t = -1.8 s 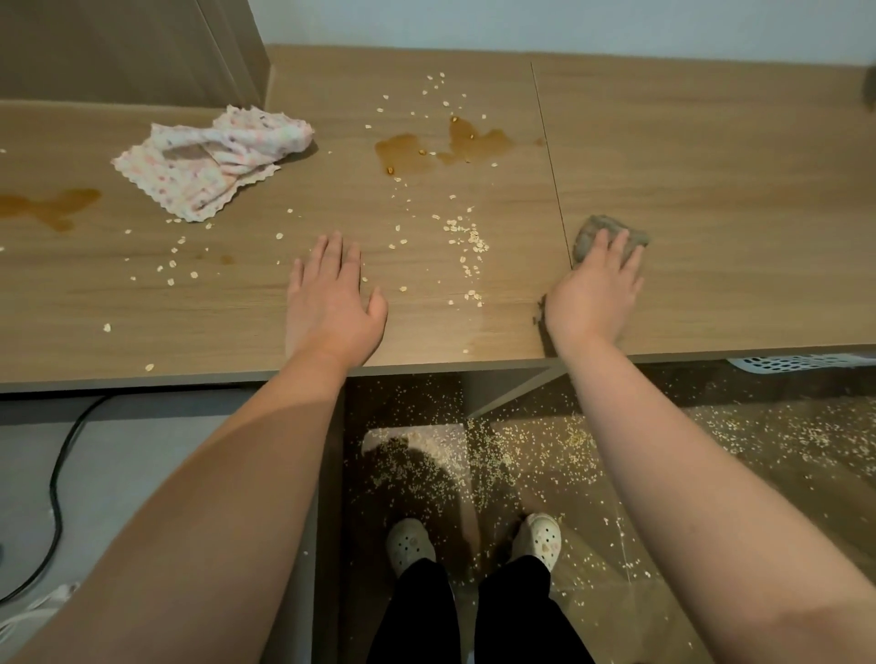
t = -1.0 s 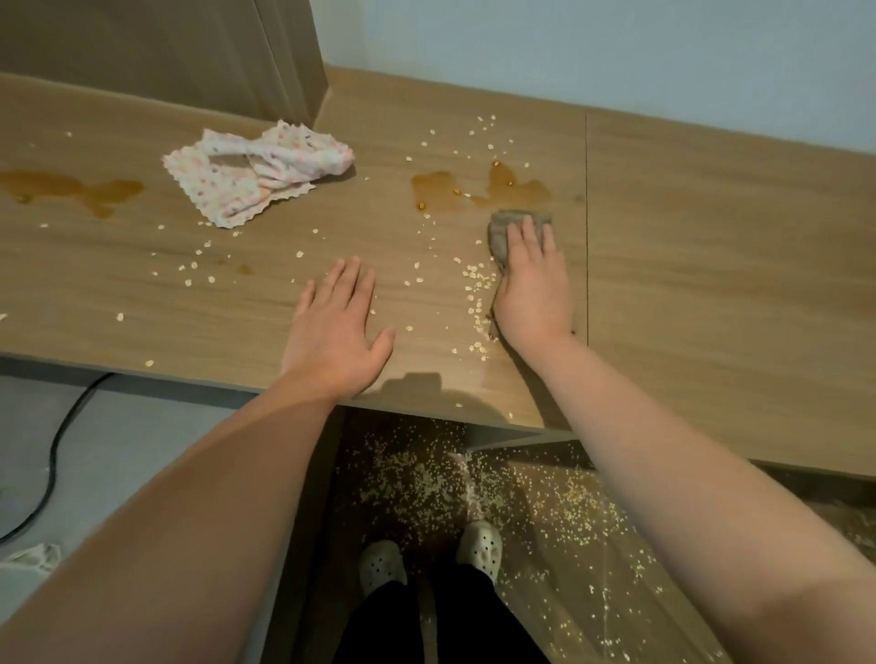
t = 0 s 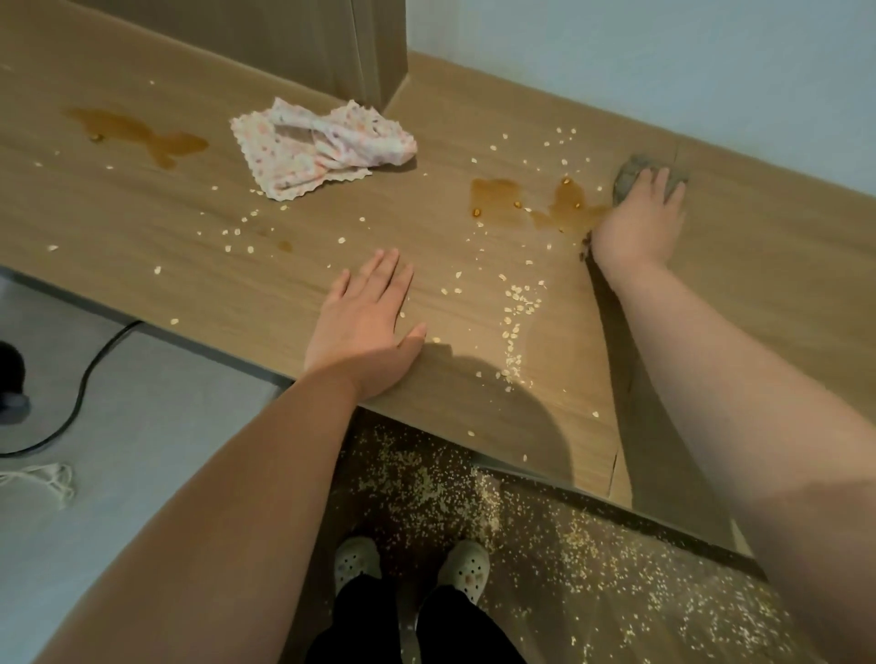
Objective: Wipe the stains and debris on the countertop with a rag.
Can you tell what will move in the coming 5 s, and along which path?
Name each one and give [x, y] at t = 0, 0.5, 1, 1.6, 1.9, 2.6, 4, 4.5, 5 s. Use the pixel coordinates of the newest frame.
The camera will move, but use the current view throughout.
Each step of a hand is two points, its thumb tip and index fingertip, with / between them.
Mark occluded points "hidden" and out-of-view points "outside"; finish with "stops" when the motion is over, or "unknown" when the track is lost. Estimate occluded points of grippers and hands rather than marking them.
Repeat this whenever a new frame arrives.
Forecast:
grey rag: [641, 185] [614, 197] [579, 121] [539, 124] [473, 140] [546, 174] [680, 272] [621, 320] [649, 322]
left hand: [424, 312]/[408, 247] [426, 311]/[410, 251] [423, 317]/[408, 252] [423, 316]/[409, 258] [424, 316]/[410, 254] [417, 313]/[408, 253] [415, 310]/[409, 255] [415, 308]/[407, 254] [370, 314]/[381, 260]
right hand: [625, 223]/[659, 167] [616, 219]/[619, 176] [583, 150]/[575, 106] [554, 146]/[535, 111] [499, 167]/[465, 140] [571, 200]/[537, 164] [705, 317]/[705, 250] [603, 375]/[623, 294] [638, 364]/[658, 304]

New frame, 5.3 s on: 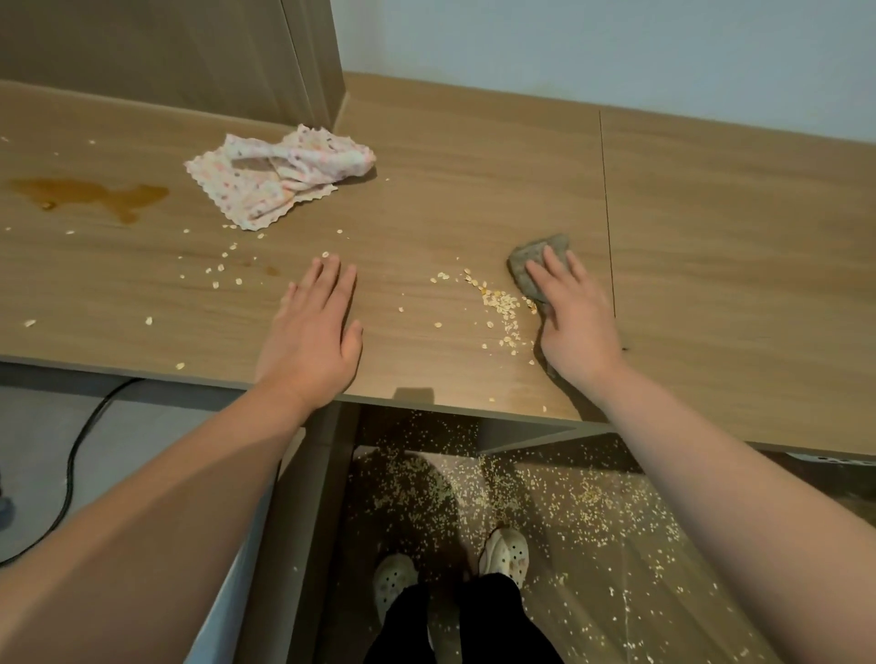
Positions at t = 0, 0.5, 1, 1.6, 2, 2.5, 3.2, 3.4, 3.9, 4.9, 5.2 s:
grey rag: [538, 268] [519, 302] [440, 237] [429, 385] [538, 283] [502, 281] [417, 391] [524, 263] [528, 249] [443, 155] [387, 228]
left hand: [356, 313]/[346, 259] [363, 315]/[352, 263] [354, 313]/[351, 261] [353, 317]/[351, 264] [357, 315]/[352, 263] [352, 319]/[351, 261] [359, 314]/[359, 262] [369, 319]/[369, 266] [367, 318]/[367, 266] [364, 312]/[341, 255] [366, 314]/[340, 260]
right hand: [551, 310]/[533, 251] [549, 345]/[525, 292] [475, 267]/[429, 237] [475, 423]/[413, 395] [557, 317]/[536, 269] [524, 315]/[508, 264] [451, 409]/[404, 388] [536, 287]/[527, 243] [536, 276]/[525, 235] [445, 181]/[439, 141] [415, 257]/[380, 227]

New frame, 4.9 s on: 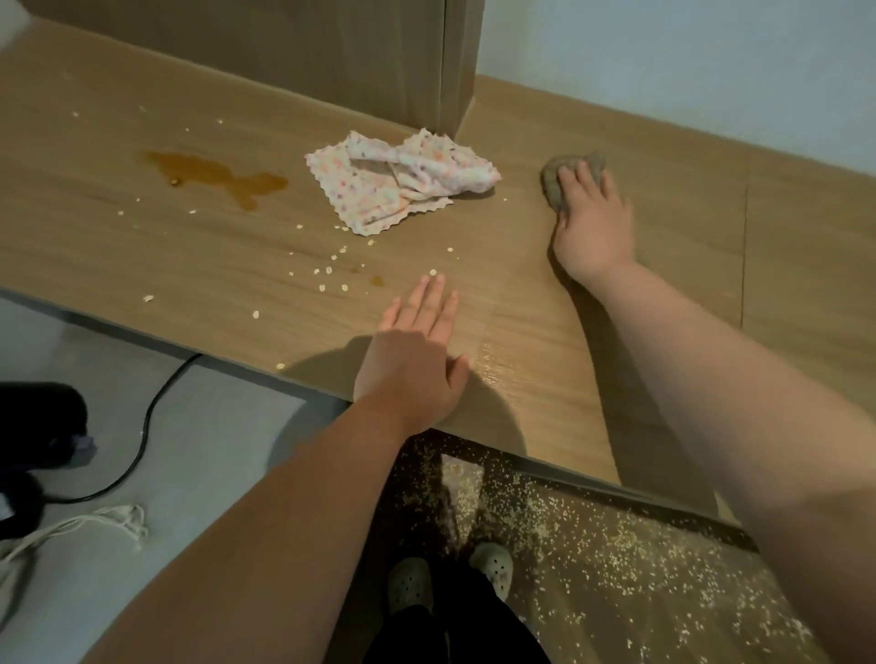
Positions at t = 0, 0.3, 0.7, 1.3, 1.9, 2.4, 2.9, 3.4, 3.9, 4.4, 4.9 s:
grey rag: [569, 182] [497, 252] [508, 222] [510, 301] [434, 263] [469, 248] [474, 325] [474, 325] [388, 200] [330, 190] [380, 204]
white cloth with pink dots: [397, 178] [397, 178] [397, 178] [397, 178] [397, 178] [397, 178] [422, 178] [522, 133] stops
left hand: [466, 342]/[451, 278] [470, 347]/[448, 282] [469, 346]/[444, 275] [453, 356]/[445, 279] [246, 289]/[251, 233] [247, 290]/[246, 231] [257, 287]/[255, 227] [256, 291]/[260, 232] [257, 293]/[260, 235] [251, 288]/[252, 231] [253, 290]/[259, 232]
right hand: [567, 211]/[567, 166] [523, 289]/[491, 251] [521, 257]/[497, 212] [522, 340]/[500, 295] [432, 305]/[423, 252] [438, 267]/[460, 234] [442, 167]/[445, 162] [454, 234]/[482, 200] [394, 246]/[368, 187] [367, 221]/[323, 178] [429, 238]/[377, 207]

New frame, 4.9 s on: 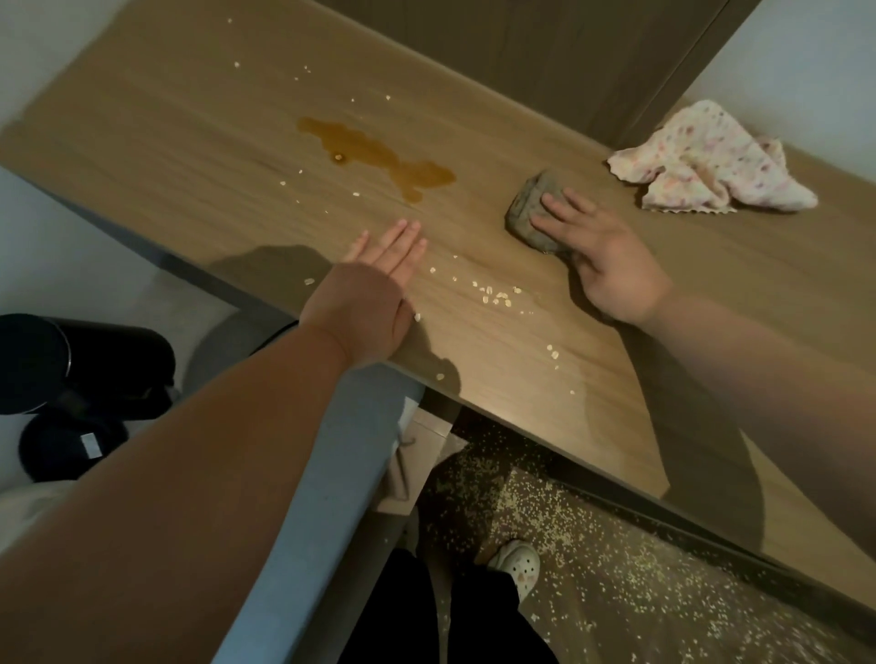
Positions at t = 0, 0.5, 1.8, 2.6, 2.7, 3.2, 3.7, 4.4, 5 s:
grey rag: [539, 215] [470, 231] [628, 331] [532, 259] [566, 240] [545, 222] [490, 146] [457, 125] [373, 58]
left hand: [412, 290]/[422, 228] [399, 278]/[406, 217] [412, 284]/[422, 227] [415, 288]/[422, 226] [417, 288]/[423, 226] [418, 289]/[423, 225] [413, 287]/[418, 217] [174, 163]/[147, 128] [203, 158]/[191, 111]
right hand: [585, 258]/[538, 218] [517, 264]/[464, 223] [639, 381]/[646, 316] [538, 298]/[528, 248] [569, 278]/[561, 230] [526, 253]/[542, 204] [476, 180]/[493, 127] [473, 159]/[453, 107] [398, 91]/[368, 37]

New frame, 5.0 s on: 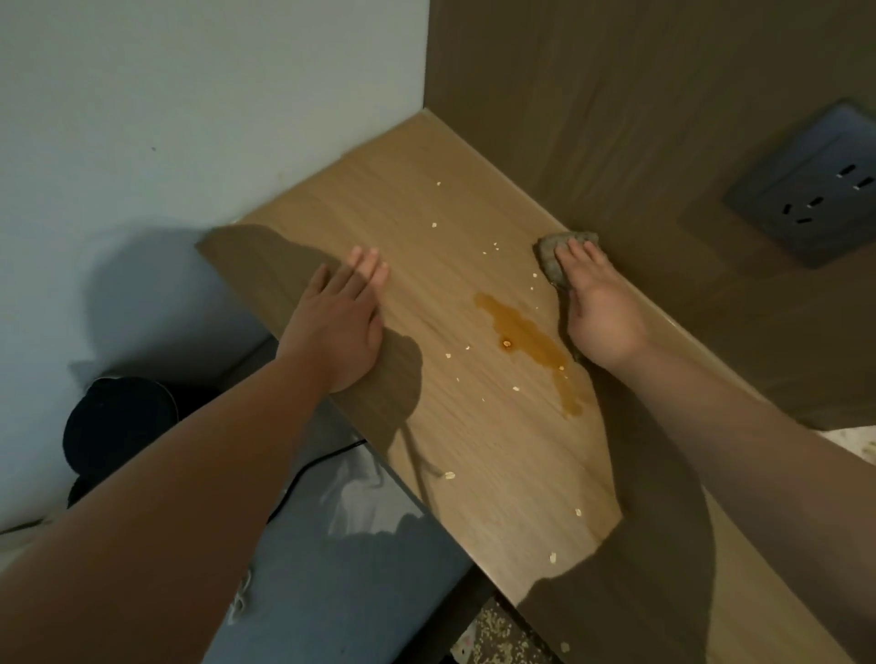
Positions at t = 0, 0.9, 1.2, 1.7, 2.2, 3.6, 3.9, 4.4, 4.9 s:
grey rag: [564, 259] [437, 151] [427, 216] [454, 243] [424, 175] [405, 156] [443, 264] [468, 331] [497, 361]
left hand: [380, 306]/[383, 258] [384, 302]/[370, 248] [382, 302]/[365, 245] [379, 306]/[365, 249] [383, 303]/[366, 245] [378, 304]/[367, 252] [378, 306]/[370, 251] [374, 311]/[377, 265] [400, 345]/[400, 286]
right hand: [576, 291]/[564, 238] [458, 188]/[432, 135] [458, 242]/[413, 224] [454, 229]/[454, 200] [412, 194]/[430, 157] [408, 164]/[396, 144] [453, 278]/[427, 253] [488, 340]/[454, 319] [516, 380]/[475, 358]

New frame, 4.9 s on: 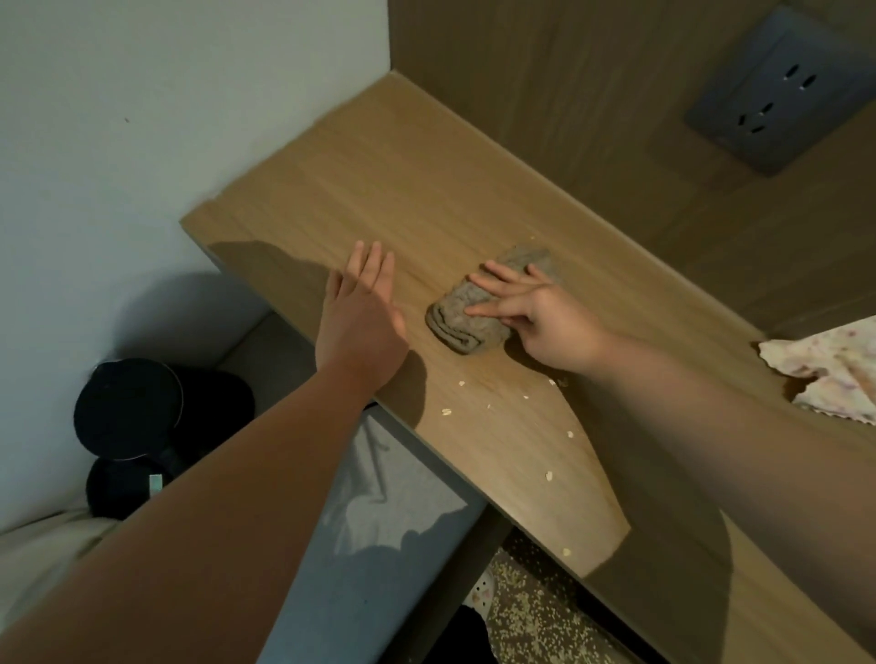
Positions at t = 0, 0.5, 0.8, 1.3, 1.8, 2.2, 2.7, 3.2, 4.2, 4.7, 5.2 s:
grey rag: [482, 304] [492, 213] [534, 325] [508, 297] [464, 197] [454, 173] [415, 172] [345, 304] [446, 373] [461, 291] [635, 300]
left hand: [388, 298]/[382, 241] [405, 303]/[386, 247] [409, 304]/[391, 248] [407, 303]/[391, 249] [408, 299]/[385, 243] [408, 302]/[384, 246] [254, 256]/[234, 208] [248, 258]/[230, 213] [346, 280]/[327, 231] [359, 274]/[332, 232] [414, 315]/[406, 271]
right hand: [502, 320]/[460, 303] [514, 225]/[481, 205] [547, 355]/[522, 320] [512, 314]/[506, 276] [450, 199]/[448, 166] [445, 181]/[446, 145] [412, 180]/[409, 143] [357, 330]/[308, 318] [468, 377]/[404, 382] [486, 302]/[436, 286] [645, 327]/[635, 274]

